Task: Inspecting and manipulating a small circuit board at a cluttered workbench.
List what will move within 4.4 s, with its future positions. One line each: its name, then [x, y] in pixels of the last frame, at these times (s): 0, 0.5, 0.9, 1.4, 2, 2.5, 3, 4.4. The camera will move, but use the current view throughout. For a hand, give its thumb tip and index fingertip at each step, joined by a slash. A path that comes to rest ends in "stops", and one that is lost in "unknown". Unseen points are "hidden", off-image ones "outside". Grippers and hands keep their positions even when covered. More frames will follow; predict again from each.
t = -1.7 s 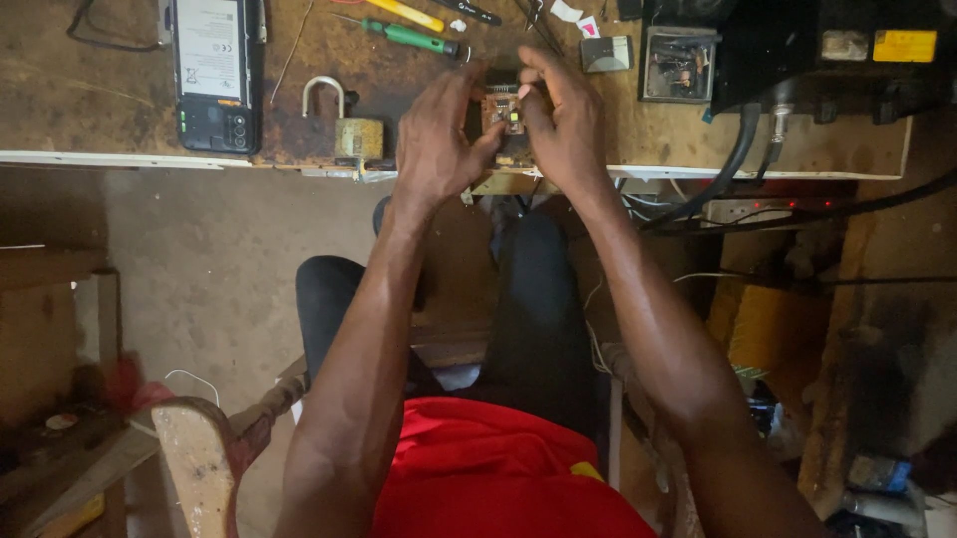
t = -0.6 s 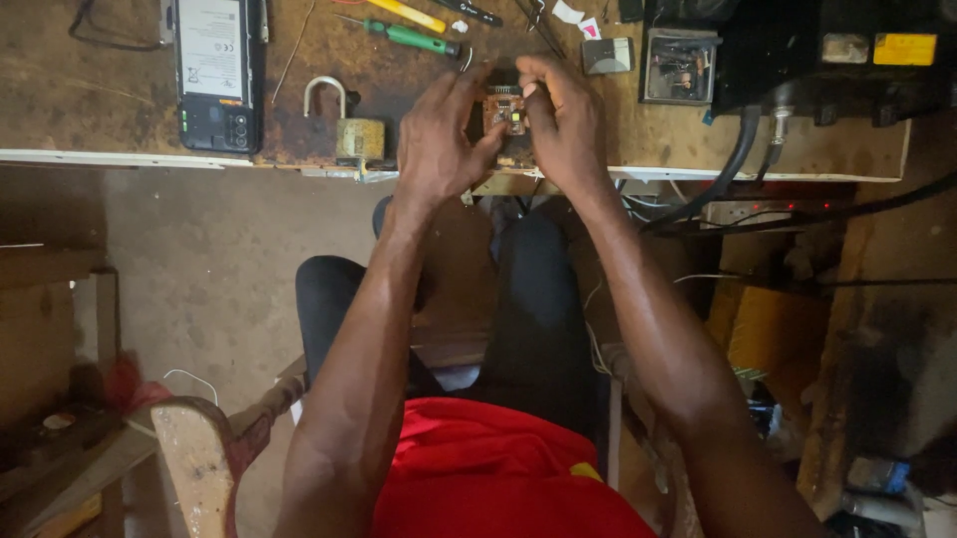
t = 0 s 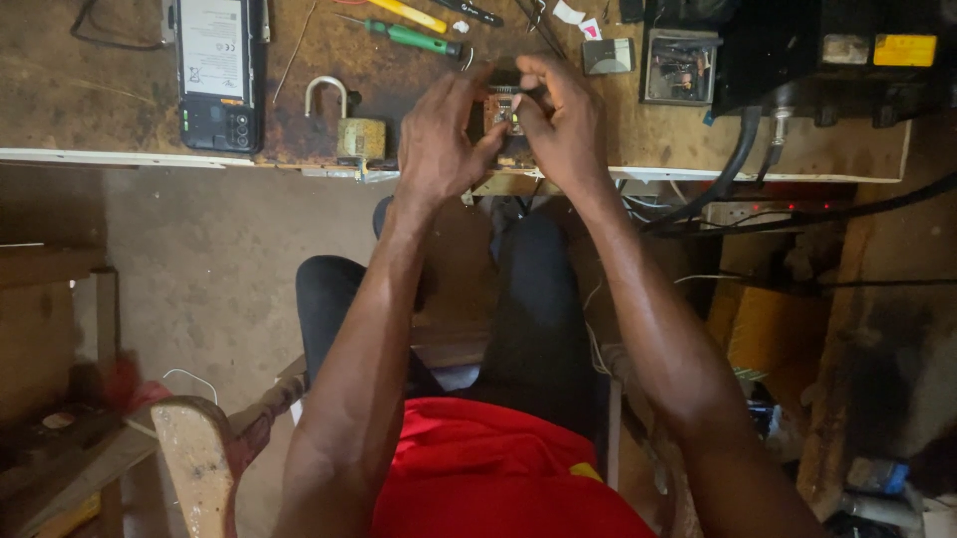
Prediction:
left hand: [510, 119]/[490, 65] [511, 120]/[489, 64] [506, 119]/[488, 63] [504, 120]/[488, 64] [505, 120]/[487, 65] [509, 118]/[489, 65] [509, 121]/[488, 64] [514, 124]/[490, 104]
right hand: [519, 95]/[521, 60] [518, 96]/[520, 61] [518, 96]/[521, 62] [518, 97]/[521, 62] [516, 99]/[520, 61] [517, 97]/[519, 62] [522, 91]/[521, 62] [543, 73]/[531, 67]

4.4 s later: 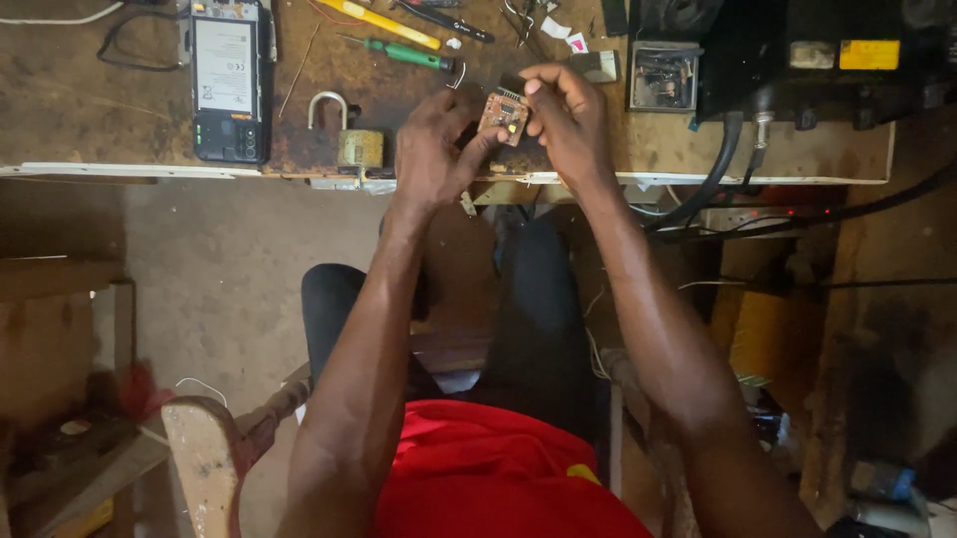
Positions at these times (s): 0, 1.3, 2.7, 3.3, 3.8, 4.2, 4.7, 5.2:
left hand: [505, 133]/[483, 115] [503, 130]/[479, 121] [471, 107]/[479, 86] [472, 109]/[480, 93] stops
right hand: [532, 85]/[521, 79] [528, 88]/[516, 78] [503, 129]/[499, 90] [515, 116]/[511, 89] [909, 86]/[920, 73] [945, 112]/outside outside outside

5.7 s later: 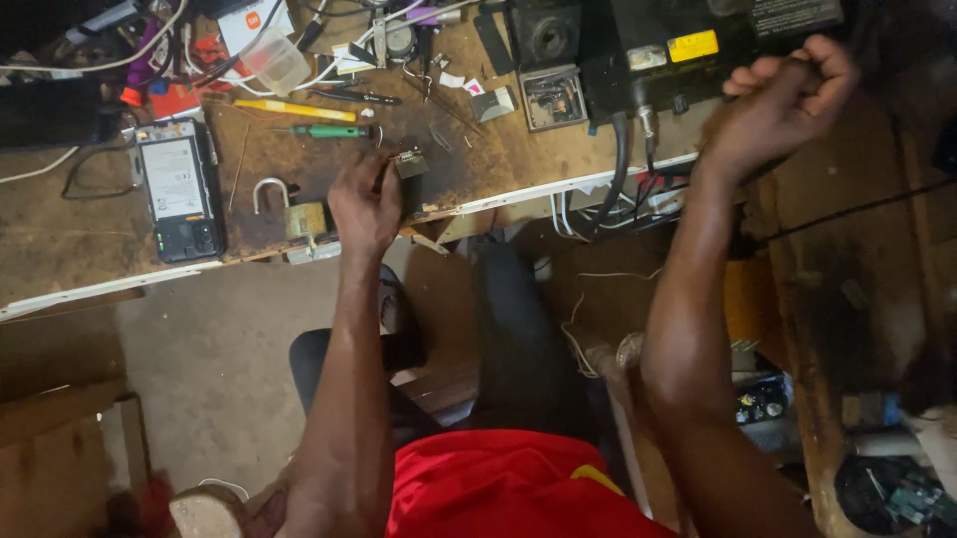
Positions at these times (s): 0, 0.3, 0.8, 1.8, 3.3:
right hand: [801, 67]/[812, 45] [801, 67]/[812, 43] [779, 71]/[785, 53] [700, 218]/[685, 219] [636, 189]/[649, 173]

